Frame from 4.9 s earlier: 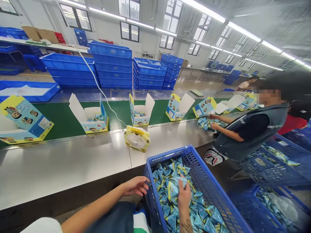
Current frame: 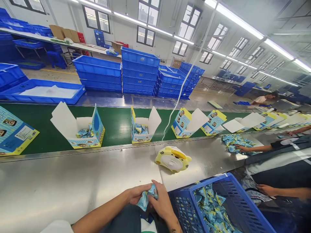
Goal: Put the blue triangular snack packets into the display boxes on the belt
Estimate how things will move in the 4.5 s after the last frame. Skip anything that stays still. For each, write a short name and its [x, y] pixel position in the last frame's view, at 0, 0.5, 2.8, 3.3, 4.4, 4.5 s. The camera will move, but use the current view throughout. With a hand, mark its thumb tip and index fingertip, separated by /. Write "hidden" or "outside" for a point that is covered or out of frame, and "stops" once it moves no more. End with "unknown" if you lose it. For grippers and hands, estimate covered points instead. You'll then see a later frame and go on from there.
blue triangular snack packet: [143, 201] [140, 189] hidden hidden hidden hidden
blue triangular snack packet: [153, 191] [148, 180] hidden hidden hidden hidden
blue triangular snack packet: hidden hidden outside hidden [142, 193] [140, 182]
blue triangular snack packet: hidden hidden hidden [171, 215] [180, 226] [193, 230]
left hand: [151, 186]/[156, 190] [148, 180]/[148, 180] [189, 222]/[185, 223] unknown
right hand: [151, 196]/[152, 181] [156, 201]/[158, 182] outside [171, 225]/[167, 199] [186, 221]/[182, 202] [202, 226]/[195, 205]

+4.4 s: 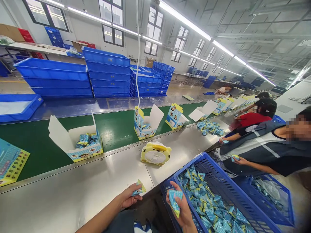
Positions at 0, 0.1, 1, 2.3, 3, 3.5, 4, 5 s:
blue triangular snack packet: [139, 189] [135, 179] [134, 170] [140, 179] [136, 173] [146, 187] [144, 179] [140, 176]
blue triangular snack packet: [175, 201] [185, 199] [207, 202] [225, 207] [211, 203] [212, 201] [191, 196] [194, 202]
left hand: [141, 183]/[140, 185] [137, 176]/[138, 175] [135, 170]/[136, 167] [139, 177]/[144, 178] [135, 174]/[141, 170] [149, 192]/[151, 187] [144, 183]/[147, 176] [143, 180]/[148, 179]
right hand: [178, 194]/[174, 182] [190, 193]/[183, 181] [220, 197]/[206, 184] [242, 201]/[222, 187] [215, 194]/[199, 184] [221, 194]/[205, 182] [191, 189]/[181, 180] [195, 195]/[182, 186]

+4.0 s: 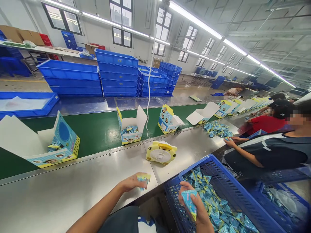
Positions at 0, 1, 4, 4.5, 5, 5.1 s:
blue triangular snack packet: [190, 202] [193, 208] hidden hidden hidden hidden
blue triangular snack packet: hidden hidden [223, 208] [170, 184] [156, 173] [161, 180]
blue triangular snack packet: hidden hidden [229, 215] [204, 187] [211, 167] [206, 169]
left hand: [142, 183]/[146, 177] [142, 181]/[148, 180] [195, 198]/[193, 201] [171, 176]/[172, 179] [157, 170]/[155, 167] [157, 170]/[155, 167]
right hand: [191, 194]/[181, 184] [194, 201]/[181, 190] [223, 213]/[218, 208] [206, 190]/[201, 183] [210, 170]/[206, 166] [211, 169]/[207, 163]

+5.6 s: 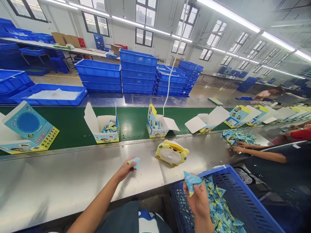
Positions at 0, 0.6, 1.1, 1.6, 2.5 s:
blue triangular snack packet: [135, 162] [146, 166] [139, 168] [144, 167] [157, 168]
blue triangular snack packet: [191, 181] [195, 185] [199, 182] [204, 177] [204, 173]
left hand: [136, 164]/[138, 159] [145, 162]/[146, 159] [142, 166]/[141, 166] [147, 167]/[146, 164] [155, 162]/[155, 160]
right hand: [193, 186]/[189, 176] [200, 186]/[197, 176] [201, 182]/[199, 175] [203, 179]/[200, 170] [203, 176]/[199, 168]

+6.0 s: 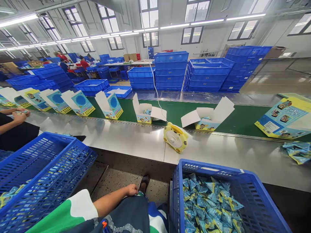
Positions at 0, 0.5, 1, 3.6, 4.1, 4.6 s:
blue triangular snack packet: hidden hidden hidden [153, 91] [178, 86] [193, 86]
left hand: [143, 184]/[142, 186] [159, 191]/[156, 193] [182, 153]/[183, 157] [151, 92]/[154, 91] [173, 87]/[177, 84] [187, 86]/[194, 84]

